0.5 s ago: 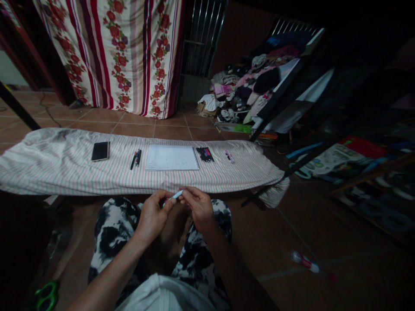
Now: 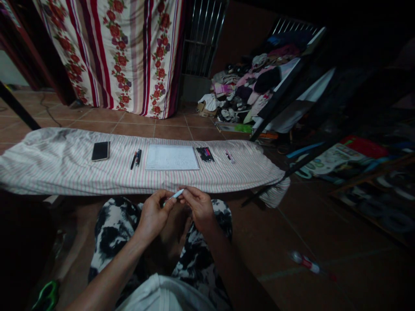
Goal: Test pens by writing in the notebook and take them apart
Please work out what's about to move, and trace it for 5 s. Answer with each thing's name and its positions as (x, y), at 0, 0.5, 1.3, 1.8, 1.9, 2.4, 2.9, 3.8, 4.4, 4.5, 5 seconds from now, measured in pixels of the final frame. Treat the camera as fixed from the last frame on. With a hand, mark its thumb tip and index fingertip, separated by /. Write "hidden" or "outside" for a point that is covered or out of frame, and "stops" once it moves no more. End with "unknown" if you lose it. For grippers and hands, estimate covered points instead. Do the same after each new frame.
pale blue-green pen: (177, 194) (178, 194) (177, 196) (176, 195) (176, 194) (177, 195) (178, 196) (184, 196) (185, 209) (186, 212) (186, 221)
left hand: (175, 198)/(175, 199) (175, 199)/(176, 200) (175, 199)/(178, 198) (175, 197)/(177, 197) (175, 197)/(177, 197) (175, 198)/(177, 199) (176, 197)/(177, 197) (178, 209)/(181, 199) (184, 238)/(187, 219) (184, 243)/(189, 224) (192, 272)/(201, 246)
right hand: (183, 191)/(180, 188) (183, 191)/(181, 189) (182, 190)/(180, 190) (181, 189)/(180, 192) (182, 189)/(180, 188) (183, 188)/(182, 189) (182, 190)/(181, 188) (195, 183)/(195, 185) (192, 185)/(190, 182) (192, 187)/(188, 184) (178, 212)/(175, 200)

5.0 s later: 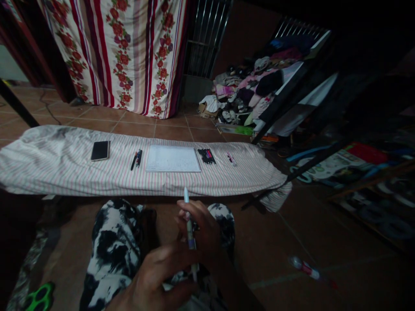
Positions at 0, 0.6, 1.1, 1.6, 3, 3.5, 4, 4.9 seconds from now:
pale blue-green pen: (190, 230) (191, 236) (192, 229) (209, 197) hidden (190, 144) (184, 144) (188, 143)
left hand: (197, 287)/(207, 258) (200, 286)/(211, 268) (195, 285)/(200, 244) (194, 274)/(207, 241) (185, 176)/(187, 173) (177, 172)/(178, 164) stops
right hand: (181, 219)/(178, 206) (180, 224)/(177, 209) (183, 215)/(178, 202) (204, 192)/(197, 190) unknown

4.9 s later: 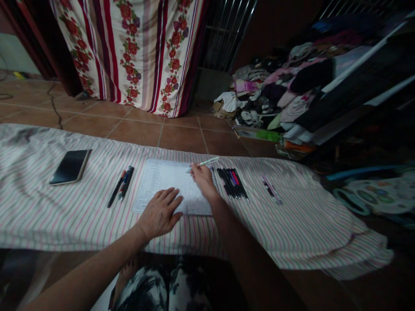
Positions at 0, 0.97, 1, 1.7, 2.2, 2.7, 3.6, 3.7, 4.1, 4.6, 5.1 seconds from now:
pale blue-green pen: (204, 163) (292, 187) (290, 186) (276, 189) (276, 189) (279, 192) stops
blue patterned pen with red grip: (124, 183) (124, 183) (124, 183) (124, 183) (124, 183) (124, 183) (124, 183) (124, 183) (124, 183) (126, 176) (122, 174)
left hand: (181, 213)/(184, 199) (183, 217)/(185, 201) (183, 217)/(185, 201) (182, 216)/(185, 200) (183, 216)/(185, 200) (182, 215)/(185, 200) (155, 209)/(159, 201) (140, 207)/(145, 199) (109, 204)/(117, 197) (119, 190)/(120, 189) (116, 183)/(117, 187)
right hand: (193, 164)/(190, 171) (288, 198)/(284, 202) (291, 197)/(286, 202) (284, 194)/(282, 195) (283, 194)/(281, 193) (286, 200)/(281, 194) (223, 230)/(216, 223) (223, 236)/(216, 228) (217, 247)/(210, 238) (212, 245)/(206, 238) (216, 251)/(211, 243)

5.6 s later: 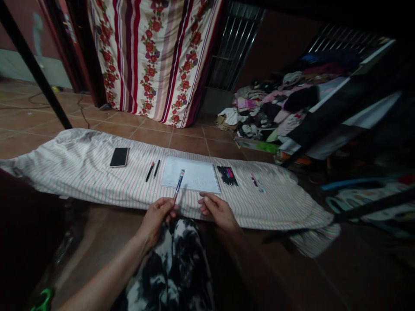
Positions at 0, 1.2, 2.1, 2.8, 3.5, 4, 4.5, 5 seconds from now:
blue patterned pen with red grip: (178, 186) (161, 234) (169, 252) (164, 256) (164, 258) (165, 257) stops
left hand: (176, 200)/(175, 203) (190, 247)/(182, 239) (198, 263)/(192, 246) (194, 262)/(189, 246) (191, 262)/(187, 247) (190, 261)/(187, 247) (189, 260)/(187, 246) (188, 257)/(184, 243)
right hand: (204, 197)/(200, 196) (199, 253)/(195, 243) (209, 250)/(202, 247) (205, 250)/(198, 241) (204, 249)/(198, 247) (207, 247)/(202, 254) (205, 247)/(198, 251) (206, 249)/(198, 240)

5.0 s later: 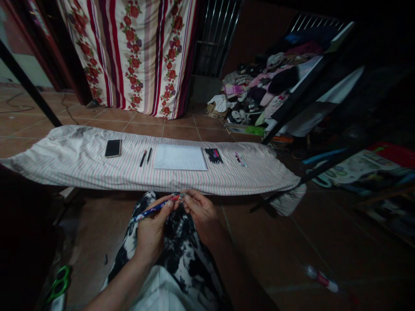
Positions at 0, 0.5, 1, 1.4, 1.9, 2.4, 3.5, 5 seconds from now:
blue patterned pen with red grip: (158, 207) (158, 206) (159, 206) (158, 206) (158, 206) (158, 206) (159, 204) (173, 150)
left hand: (172, 201)/(171, 196) (175, 200)/(173, 196) (176, 200)/(174, 195) (175, 200)/(173, 195) (175, 199)/(173, 195) (175, 200)/(173, 195) (175, 197)/(173, 192) (181, 150)/(180, 149)
right hand: (185, 194)/(181, 193) (185, 193)/(183, 197) (185, 192)/(183, 198) (188, 190)/(184, 198) (186, 194)/(182, 190) (186, 195)/(183, 189) (188, 191)/(185, 189) (193, 149)/(194, 151)

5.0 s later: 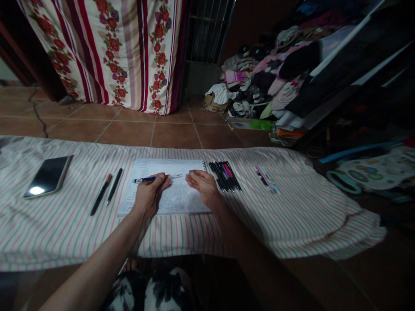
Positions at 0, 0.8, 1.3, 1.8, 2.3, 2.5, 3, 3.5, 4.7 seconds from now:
blue patterned pen with red grip: (150, 179) (150, 184) (149, 185) (135, 190) (125, 194) (124, 196) (139, 206) (152, 211) (151, 207)
thin pen ink refill: (175, 176) (176, 179) (169, 181) (162, 183) (161, 185) (165, 183) (168, 189) stops
left hand: (165, 176)/(164, 175) (167, 180)/(164, 178) (166, 181)/(163, 179) (153, 184)/(150, 182) (136, 189)/(138, 186) (134, 191)/(136, 190) (149, 200)/(153, 205) (162, 205)/(167, 210) (167, 203)/(166, 212)
right hand: (189, 172)/(191, 173) (192, 177)/(189, 175) (177, 181)/(175, 181) (174, 180)/(174, 182) (174, 182)/(173, 179) (184, 181)/(184, 179) (199, 188)/(195, 183) (196, 190)/(192, 182) (172, 210)/(169, 204)

